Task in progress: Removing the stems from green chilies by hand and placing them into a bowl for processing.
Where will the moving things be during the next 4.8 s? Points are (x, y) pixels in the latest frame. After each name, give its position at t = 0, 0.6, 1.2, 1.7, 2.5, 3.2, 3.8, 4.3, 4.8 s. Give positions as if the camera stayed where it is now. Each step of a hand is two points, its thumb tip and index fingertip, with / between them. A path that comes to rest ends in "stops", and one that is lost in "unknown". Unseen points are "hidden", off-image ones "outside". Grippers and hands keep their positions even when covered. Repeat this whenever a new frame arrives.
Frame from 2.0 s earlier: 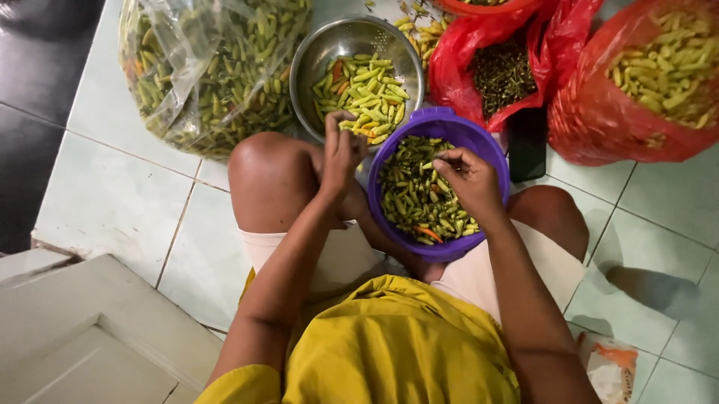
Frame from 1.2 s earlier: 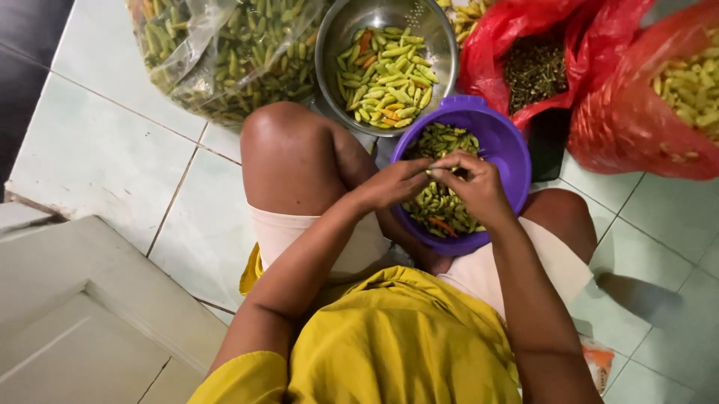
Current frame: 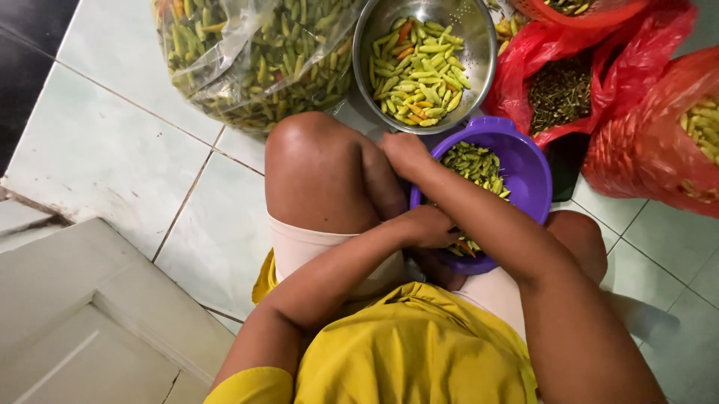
small green chili: hidden hidden (462, 206) (497, 142) hidden hidden hidden hidden hidden
pale green chili: hidden hidden hidden hidden hidden hidden (492, 195) (458, 215) (452, 233)
left hand: (464, 236)/(454, 230) (457, 237)/(447, 228) (448, 216)/(453, 193) (450, 205)/(463, 184) (443, 214)/(453, 197) (445, 224)/(462, 206) (446, 219)/(460, 200) (445, 219)/(458, 197) (441, 229)/(460, 217)
right hand: (382, 143)/(388, 146) (387, 128)/(389, 108) (481, 219)/(478, 209) (513, 158)/(516, 148) (481, 223)/(477, 213) (470, 227)/(468, 222) (481, 197)/(481, 187) (470, 222)/(472, 217) (465, 241)/(464, 240)

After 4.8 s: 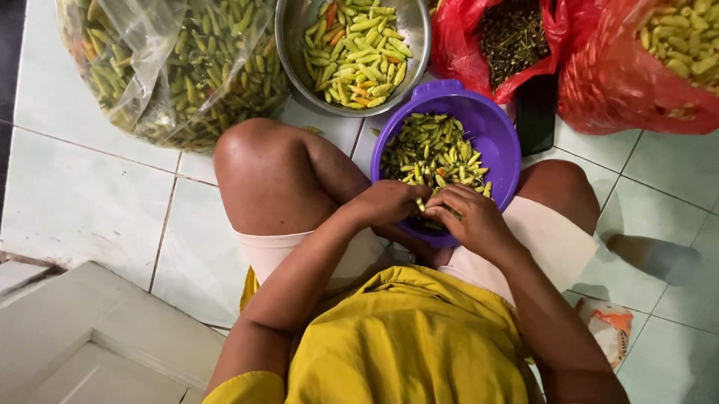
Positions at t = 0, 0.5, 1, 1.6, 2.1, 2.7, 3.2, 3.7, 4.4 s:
pale green chili: hidden hidden (448, 135) (410, 143) (430, 186) (402, 153) hidden hidden hidden
small green chili: hidden hidden hidden hidden hidden hidden hidden (437, 141) (425, 177)
left hand: (414, 202)/(432, 186) (412, 198)/(428, 179) (365, 114)/(358, 84) (409, 158)/(411, 143) (426, 197)/(424, 181) (405, 163)/(407, 144) (351, 105)/(340, 68) (416, 159)/(420, 123) (423, 177)/(422, 173)
right hand: (430, 210)/(430, 209) (435, 159)/(437, 151) (451, 141)/(451, 130) (422, 144)/(417, 135) (435, 184)/(435, 183) (513, 101)/(525, 68) (438, 152)/(436, 144) (441, 157)/(444, 141) (438, 184)/(439, 179)

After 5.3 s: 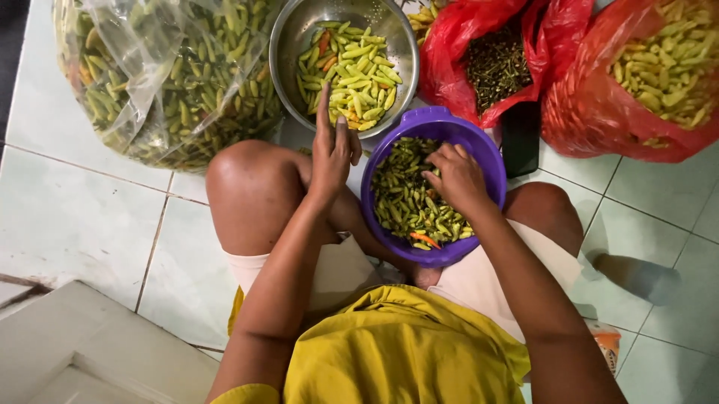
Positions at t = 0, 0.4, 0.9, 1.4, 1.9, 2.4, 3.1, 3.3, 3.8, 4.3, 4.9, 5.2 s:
pale green chili: hidden hidden (438, 172) (416, 163) (380, 126) hidden hidden hidden hidden hidden hidden hidden
yellow-green chili: hidden hidden hidden hidden hidden (422, 159) (411, 152) (391, 136) hidden hidden hidden hidden
pale green chili: hidden hidden hidden hidden hidden hidden hidden hidden hidden (415, 161) (419, 167) (393, 137)
left hand: (337, 119)/(326, 85) (394, 157)/(390, 116) (420, 183)/(427, 154) (416, 171)/(420, 160) (379, 133)/(382, 120) (412, 168)/(414, 134) (409, 163)/(415, 152) (388, 146)/(395, 137) (368, 130)/(350, 93) (411, 174)/(421, 158) (415, 174)/(417, 166) (393, 143)/(404, 136)
right hand: (429, 174)/(431, 163) (445, 183)/(442, 162) (447, 175)/(448, 164) (431, 160)/(433, 156) (425, 183)/(415, 174) (436, 161)/(440, 152) (488, 126)/(495, 118) (493, 120)/(494, 108) (440, 180)/(436, 170) (423, 162)/(425, 155) (455, 152)/(458, 155) (465, 147)/(465, 140)

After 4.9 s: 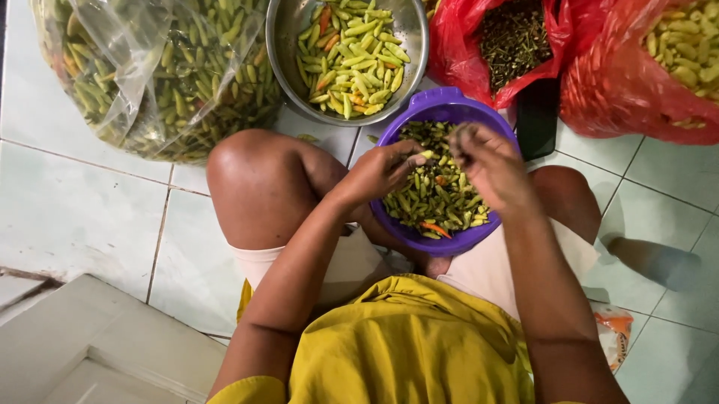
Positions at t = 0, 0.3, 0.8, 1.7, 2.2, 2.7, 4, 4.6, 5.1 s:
pale green chili: (426, 155) (397, 123) hidden hidden hidden hidden hidden hidden hidden
yellow-green chili: hidden hidden (442, 153) (423, 145) (382, 110) hidden hidden hidden hidden
yellow-green chili: hidden hidden hidden hidden hidden (433, 159) (402, 125) hidden hidden
pale green chili: hidden hidden hidden hidden hidden hidden hidden (450, 160) (424, 161)
left hand: (421, 163)/(424, 154) (397, 131)/(409, 123) (388, 124)/(372, 79) (413, 146)/(414, 146) (371, 112)/(377, 114) (420, 157)/(426, 141) (393, 126)/(393, 124) (367, 108)/(345, 72) (425, 164)/(418, 156)
right hand: (464, 139)/(467, 142) (474, 133)/(475, 125) (450, 160)/(452, 154) (515, 115)/(512, 131) (454, 162)/(450, 151) (443, 167)/(442, 156) (477, 145)/(468, 139) (449, 170)/(456, 153) (441, 167)/(440, 160)

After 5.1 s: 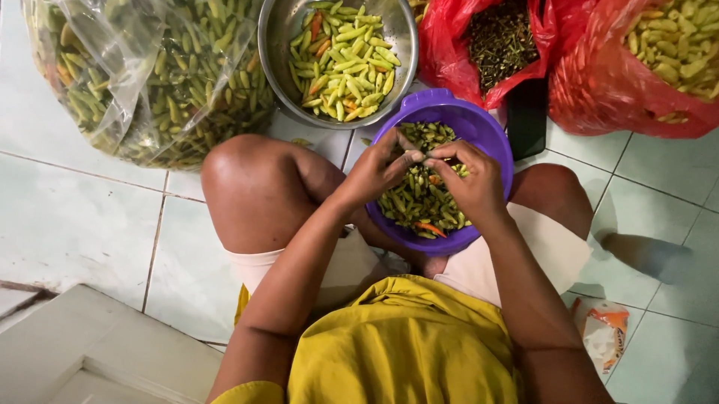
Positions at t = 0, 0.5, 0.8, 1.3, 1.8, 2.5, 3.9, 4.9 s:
pale green chili: (418, 156) (413, 147) (400, 135) hidden hidden hidden hidden hidden
small green chili: hidden hidden hidden (452, 153) (423, 147) (408, 142) hidden hidden
slender green chili: hidden hidden hidden hidden hidden hidden (436, 122) (416, 138)
left hand: (419, 159)/(412, 151) (405, 142)/(404, 145) (394, 132)/(395, 130) (373, 112)/(352, 70) (417, 155)/(417, 145) (403, 145)/(405, 144) (376, 114)/(365, 73) (386, 111)/(385, 74)
right hand: (434, 161)/(433, 154) (536, 82)/(552, 55) (459, 157)/(460, 147) (454, 152)/(457, 142) (432, 150)/(437, 146) (529, 100)/(536, 77) (449, 128)/(451, 113) (425, 135)/(423, 131)

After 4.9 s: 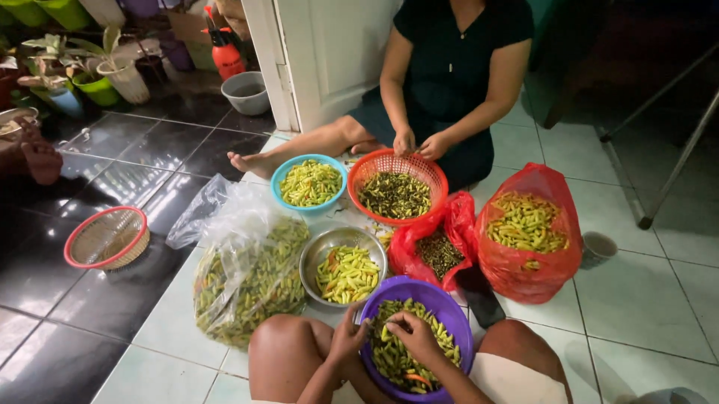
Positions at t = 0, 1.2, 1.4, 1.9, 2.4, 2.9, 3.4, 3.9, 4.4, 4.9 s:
left hand: (367, 322)/(362, 301) (373, 322)/(370, 304) (371, 324)/(368, 307) (375, 331)/(370, 314) (368, 334)/(365, 304) (374, 336)/(368, 307) (373, 345)/(360, 311) (372, 346)/(363, 313) stops
right hand: (389, 327)/(388, 326) (388, 312)/(384, 312) (380, 319)/(379, 317) (378, 326)/(376, 323) (376, 330)/(375, 330) (377, 328)/(376, 331) (416, 264)/(430, 247) (375, 333)/(374, 326) (413, 331)/(412, 326) (416, 344)/(410, 335)

